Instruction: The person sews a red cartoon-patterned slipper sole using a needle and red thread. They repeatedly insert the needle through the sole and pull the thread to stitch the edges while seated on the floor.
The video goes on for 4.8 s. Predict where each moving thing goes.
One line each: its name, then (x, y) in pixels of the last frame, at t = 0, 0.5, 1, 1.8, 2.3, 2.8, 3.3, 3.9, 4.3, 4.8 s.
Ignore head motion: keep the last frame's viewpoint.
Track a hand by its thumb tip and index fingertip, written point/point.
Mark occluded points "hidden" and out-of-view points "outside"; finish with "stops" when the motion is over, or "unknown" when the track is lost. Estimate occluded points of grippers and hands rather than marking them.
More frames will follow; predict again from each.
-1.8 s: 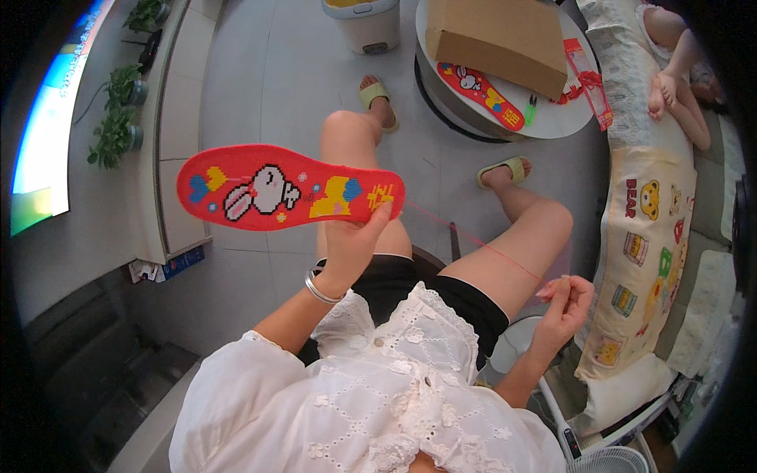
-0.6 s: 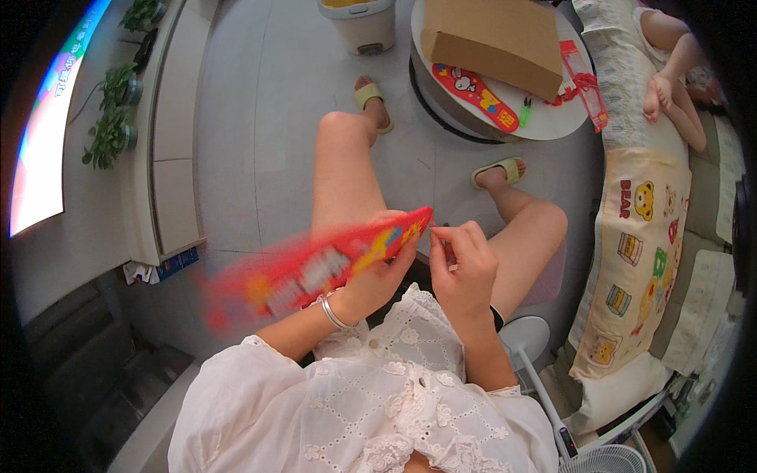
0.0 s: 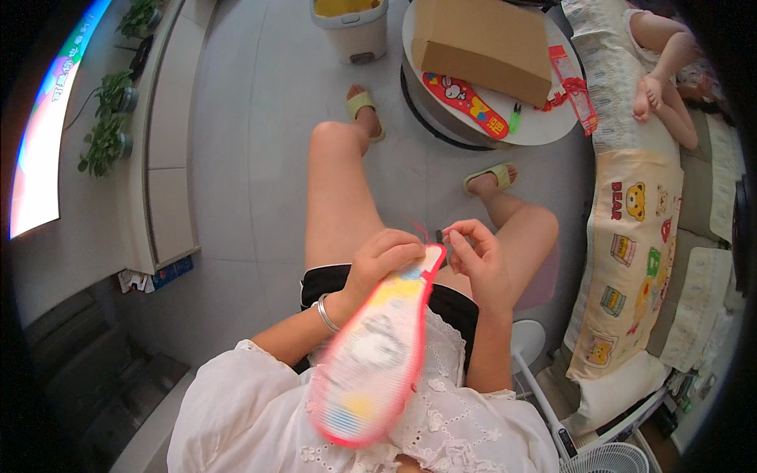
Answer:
red embroidered rabbit insole: (381, 337) (354, 204) (359, 205) (351, 324) (350, 327) (352, 328) (389, 229) (388, 214) (368, 203) (306, 182)
sewing needle with red thread: (442, 234) (475, 240) (538, 245) (479, 278) (448, 289) (449, 288) (449, 294) (456, 283) (444, 261) (524, 275)
left hand: (422, 276)/(423, 256) (421, 264)/(420, 242) (422, 268)/(420, 243) (391, 333)/(423, 303) (394, 340)/(425, 312) (398, 343)/(428, 317) (431, 313)/(434, 285) (431, 285)/(432, 260) (431, 267)/(430, 247) (394, 221)/(389, 213)
right hand: (450, 237)/(445, 235) (498, 230)/(495, 230) (554, 244)/(553, 244) (490, 285)/(491, 280) (462, 292)/(460, 287) (466, 297)/(463, 292) (448, 311)/(443, 307) (452, 291)/(451, 266) (449, 270)/(452, 264) (542, 276)/(545, 276)

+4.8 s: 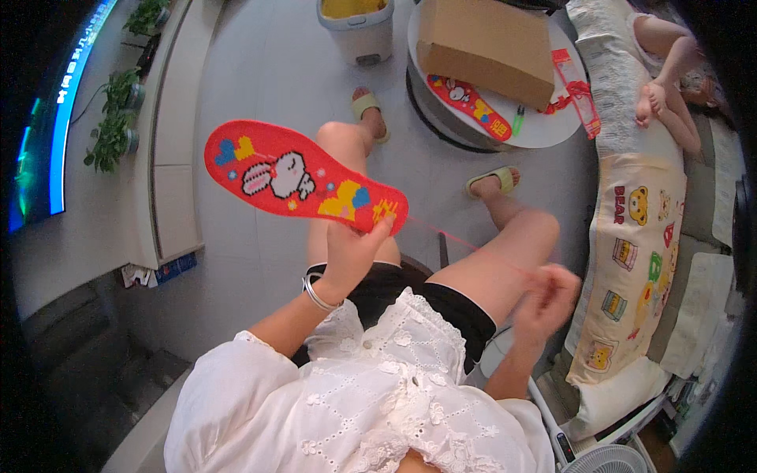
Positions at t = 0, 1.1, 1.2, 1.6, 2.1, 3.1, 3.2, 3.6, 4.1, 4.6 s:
red embroidered rabbit insole: (307, 181) (332, 189) (332, 189) (420, 333) (343, 309) (355, 204) (350, 216) (325, 268) (351, 325) (350, 325)
sewing needle with red thread: (520, 273) (429, 239) (429, 239) (438, 234) (439, 257) (538, 245) (538, 245) (511, 248) (449, 275) (448, 280)
left hand: (393, 220)/(388, 211) (409, 241)/(404, 225) (409, 241)/(405, 226) (418, 267)/(417, 242) (429, 291)/(433, 270) (419, 258)/(417, 239) unknown
right hand: (539, 275)/(542, 275) (433, 249)/(437, 246) (434, 249)/(437, 246) (430, 247)/(433, 243) (450, 257)/(449, 257) (559, 243)/(557, 247) (558, 244)/(556, 246) (521, 252)/(521, 247) (462, 286)/(459, 278) (460, 288)/(457, 283)

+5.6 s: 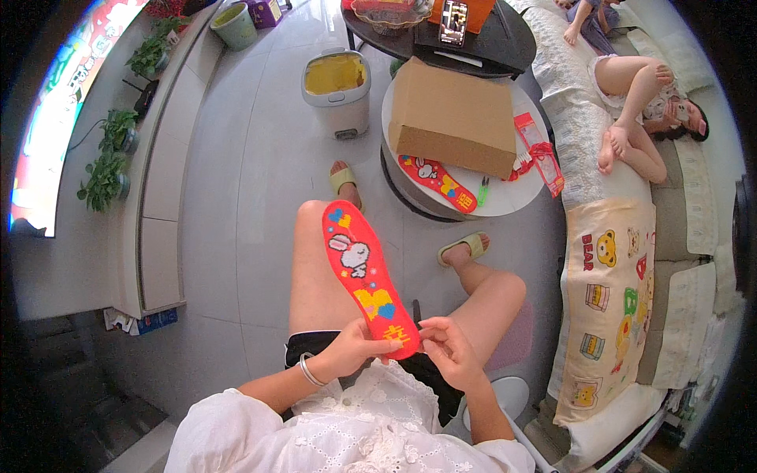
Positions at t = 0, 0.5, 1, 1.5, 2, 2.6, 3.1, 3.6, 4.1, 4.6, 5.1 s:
red embroidered rabbit insole: (368, 277) (336, 281) (277, 278) (295, 281) (295, 281) (382, 394) (351, 393) (333, 282) (334, 284) (330, 378) (331, 381)
sewing needle with red thread: (420, 332) (404, 332) (496, 332) (391, 303) (390, 306) (386, 301) (399, 313) (444, 316) (501, 309) (446, 335) (418, 343)
left hand: (398, 344)/(400, 328) (398, 334)/(399, 322) (363, 298)/(357, 290) (374, 307)/(372, 302) (374, 309)/(372, 303) (381, 338)/(384, 320) (395, 345)/(399, 326) (389, 325)/(388, 307) (390, 325)/(387, 306) (369, 386)/(397, 361) (375, 391)/(397, 369)
right hand: (419, 346)/(417, 331) (414, 334)/(416, 328) (501, 330)/(502, 328) (402, 317)/(402, 308) (398, 319)/(397, 310) (396, 314)/(390, 310) (409, 316)/(407, 317) (471, 298)/(468, 301) (521, 302)/(518, 300) (454, 335)/(452, 330) (429, 353)/(426, 347)

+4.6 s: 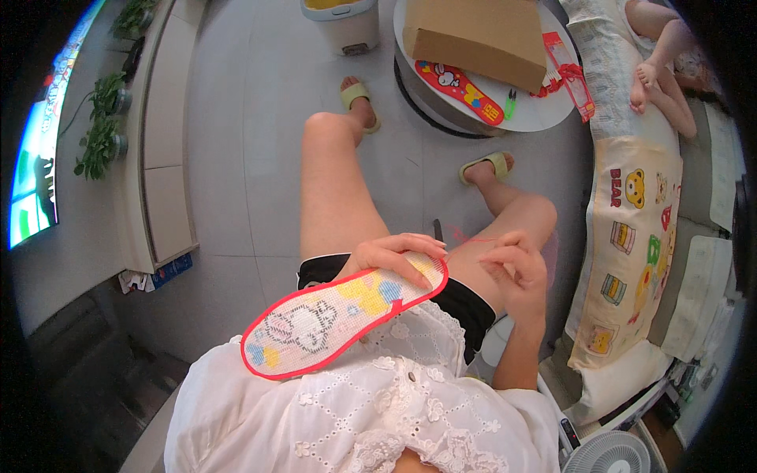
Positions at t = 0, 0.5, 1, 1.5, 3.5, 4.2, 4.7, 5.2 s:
red embroidered rabbit insole: (345, 313) (346, 317) (341, 314) (395, 197) (300, 168) (315, 174) (316, 174) (333, 243)
sewing needle with red thread: (478, 259) (447, 268) (448, 282) (453, 267) (513, 239) (422, 206) stops
left hand: (391, 321)/(423, 290) (398, 327)/(424, 300) (390, 335)/(427, 306) (431, 270)/(433, 255) (388, 193)/(385, 186) (401, 207)/(400, 198) (400, 209)/(398, 196) (407, 229)/(406, 213)
right hand: (487, 260)/(485, 254) (459, 280)/(456, 273) (463, 295)/(456, 289) (443, 278)/(441, 258) (521, 238)/(522, 234) (430, 217)/(430, 210) stops

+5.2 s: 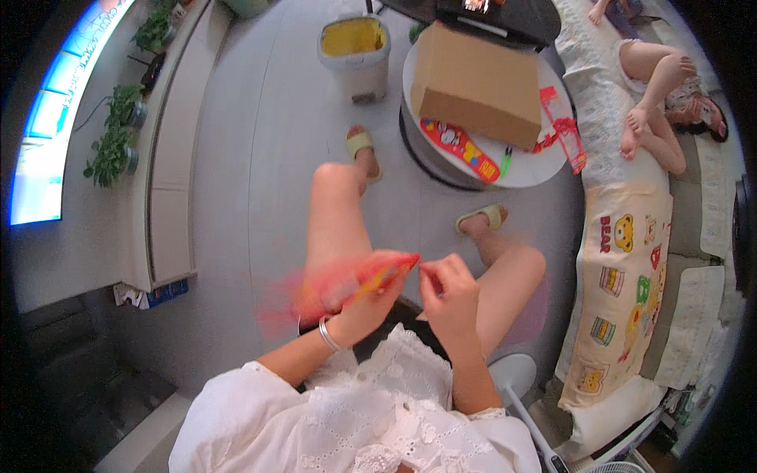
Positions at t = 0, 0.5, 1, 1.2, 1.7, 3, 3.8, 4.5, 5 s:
red embroidered rabbit insole: (337, 291) (398, 343) (382, 345) (349, 293) (351, 264) (365, 243) (349, 357) (349, 359) (394, 246)
sewing needle with red thread: (419, 264) (421, 270) (422, 275) (433, 276) (430, 300) (509, 277) (441, 323) (438, 329) (445, 316)
left hand: (405, 281)/(405, 267) (409, 299)/(421, 277) (412, 304)/(421, 285) (411, 296)/(418, 289) (415, 304)/(419, 295) (415, 296)/(415, 283) (387, 369)/(420, 346) (384, 372)/(419, 350) (426, 317)/(428, 305)
right hand: (425, 273)/(424, 269) (422, 279)/(422, 270) (422, 285)/(425, 272) (435, 281)/(430, 275) (437, 300)/(431, 300) (535, 275)/(532, 281) (446, 328)/(449, 323) (444, 335)/(448, 332) (441, 323)/(436, 312)

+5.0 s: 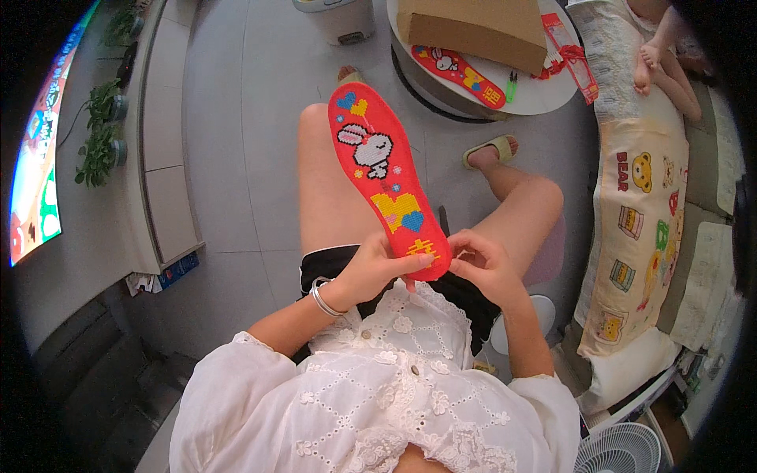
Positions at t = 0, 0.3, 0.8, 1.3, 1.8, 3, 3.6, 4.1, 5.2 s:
red embroidered rabbit insole: (388, 181) (372, 180) (319, 191) (314, 192) (313, 193) (375, 343) (375, 339) (314, 198) (305, 207)
sewing needle with red thread: (453, 257) (447, 238) (476, 259) (444, 226) (427, 223) (441, 228) (436, 212) (429, 258) (423, 209)
left hand: (431, 259)/(433, 245) (424, 245)/(424, 229) (404, 227)/(399, 220) (404, 225)/(399, 218) (404, 225)/(402, 217) (427, 280)/(432, 246) (430, 275)/(433, 244) (395, 214)/(394, 204) (397, 214)/(399, 206)
right hand: (449, 265)/(443, 252) (452, 256)/(453, 242) (493, 260)/(494, 260) (458, 235)/(461, 231) (436, 235)/(439, 230) (437, 246)/(429, 235) (437, 243)/(432, 234) (439, 271)/(442, 268) (430, 219)/(437, 220)

